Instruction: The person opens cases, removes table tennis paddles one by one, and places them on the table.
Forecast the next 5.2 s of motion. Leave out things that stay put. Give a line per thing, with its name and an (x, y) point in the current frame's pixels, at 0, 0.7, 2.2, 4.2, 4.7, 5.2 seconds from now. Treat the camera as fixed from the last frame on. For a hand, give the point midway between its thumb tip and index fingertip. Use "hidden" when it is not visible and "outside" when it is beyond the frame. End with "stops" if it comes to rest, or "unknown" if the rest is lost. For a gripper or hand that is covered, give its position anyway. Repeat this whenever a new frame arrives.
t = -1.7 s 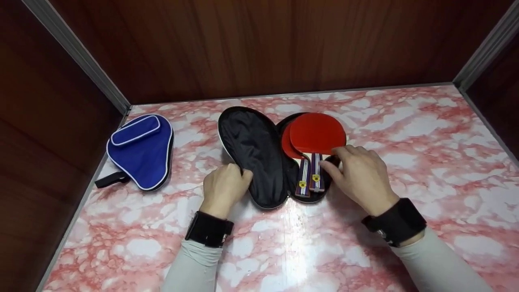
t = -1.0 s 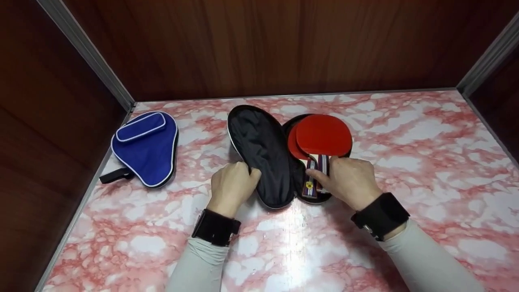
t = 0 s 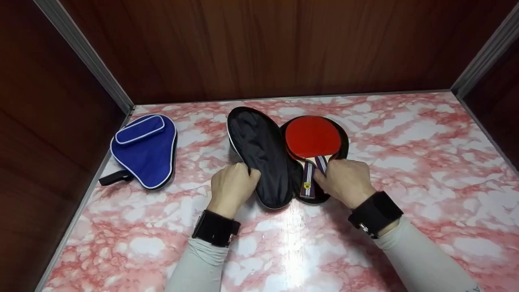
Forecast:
red table tennis paddle: (314, 141) (314, 141) (373, 122) (419, 115) stops
right hand: (330, 175) (334, 163) (397, 150) (439, 144) stops

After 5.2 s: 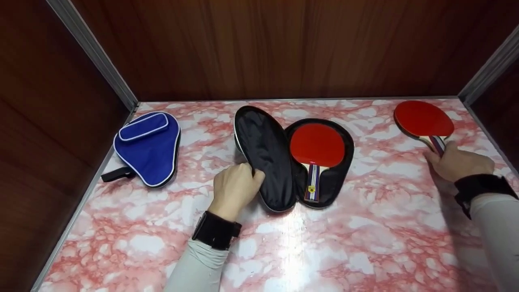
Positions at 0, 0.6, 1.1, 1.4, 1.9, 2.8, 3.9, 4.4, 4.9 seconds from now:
red table tennis paddle: (316, 151) (316, 151) (316, 151) (316, 151) (317, 151) (317, 150) (329, 141) (330, 143) (364, 132)
right hand: (443, 154) (408, 147) (339, 162) (323, 177) (317, 181) (322, 182) (354, 165) (361, 165) (391, 158)

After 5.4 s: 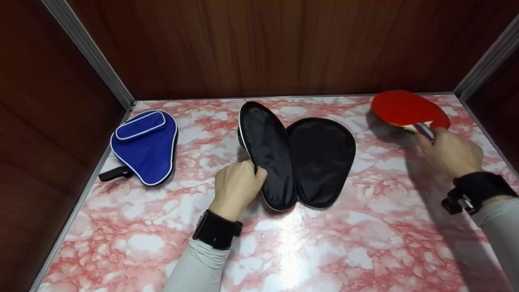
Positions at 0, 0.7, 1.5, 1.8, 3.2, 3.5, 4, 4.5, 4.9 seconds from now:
red table tennis paddle: (404, 111) (428, 111) (426, 112) (425, 112) (426, 114) (430, 116) stops
green paddle case with black lining: (294, 157) (295, 157) (296, 157) (296, 157) (297, 157) (299, 156) (310, 157) (325, 152) (325, 149)
left hand: (259, 173) (258, 172) (259, 172) (258, 172) (260, 165) (264, 157) (290, 155) (318, 152) (331, 163)
right hand: (429, 138) (449, 136) (447, 137) (446, 139) (451, 135) (423, 137) (374, 150) (361, 162) (355, 167)

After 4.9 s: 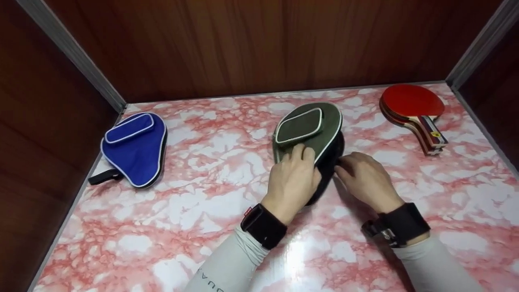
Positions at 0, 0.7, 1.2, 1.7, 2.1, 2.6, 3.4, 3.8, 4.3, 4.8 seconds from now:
green paddle case with black lining: (309, 144) (310, 153) (309, 154) (307, 151) (277, 136) (241, 123) (212, 120) (213, 122) (216, 126) (216, 126)
left hand: (314, 159) (320, 176) (320, 188) (314, 185) (290, 166) (255, 149) (231, 142) (228, 135) (182, 133) (161, 143)
right hand: (340, 161) (341, 164) (344, 164) (343, 151) (340, 152) (336, 156) (335, 157) (334, 157) stops

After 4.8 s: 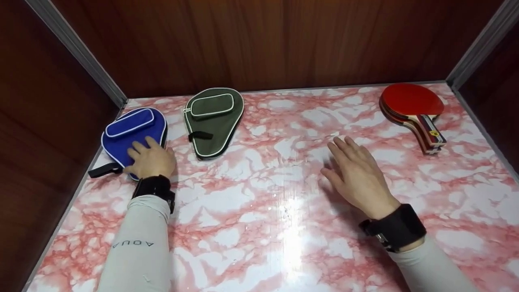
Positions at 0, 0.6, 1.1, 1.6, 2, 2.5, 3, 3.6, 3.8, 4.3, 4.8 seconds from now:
blue paddle case: (135, 140) (135, 139) (136, 138) (134, 138) (139, 123) (189, 107) (252, 123) (286, 144) (290, 149) (300, 163) (302, 168)
left hand: (161, 138) (156, 140) (154, 139) (152, 136) (158, 125) (204, 118) (261, 138) (293, 159) (296, 164) (301, 186) (299, 191)
right hand: (329, 154) (308, 169) (305, 172) unknown

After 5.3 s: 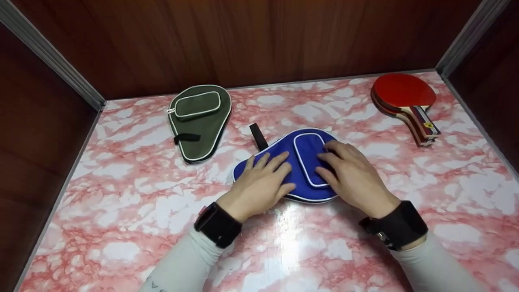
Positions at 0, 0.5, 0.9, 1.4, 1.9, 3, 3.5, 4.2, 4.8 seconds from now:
blue paddle case: (298, 166) (302, 177) (301, 182) (303, 175) (300, 168) stops
left hand: (297, 174) (298, 178) (299, 177) (306, 163) (323, 180) stops
right hand: (321, 161) (330, 135) (324, 145) (333, 151) (337, 151) (352, 167) (354, 164) (353, 167) (357, 172)

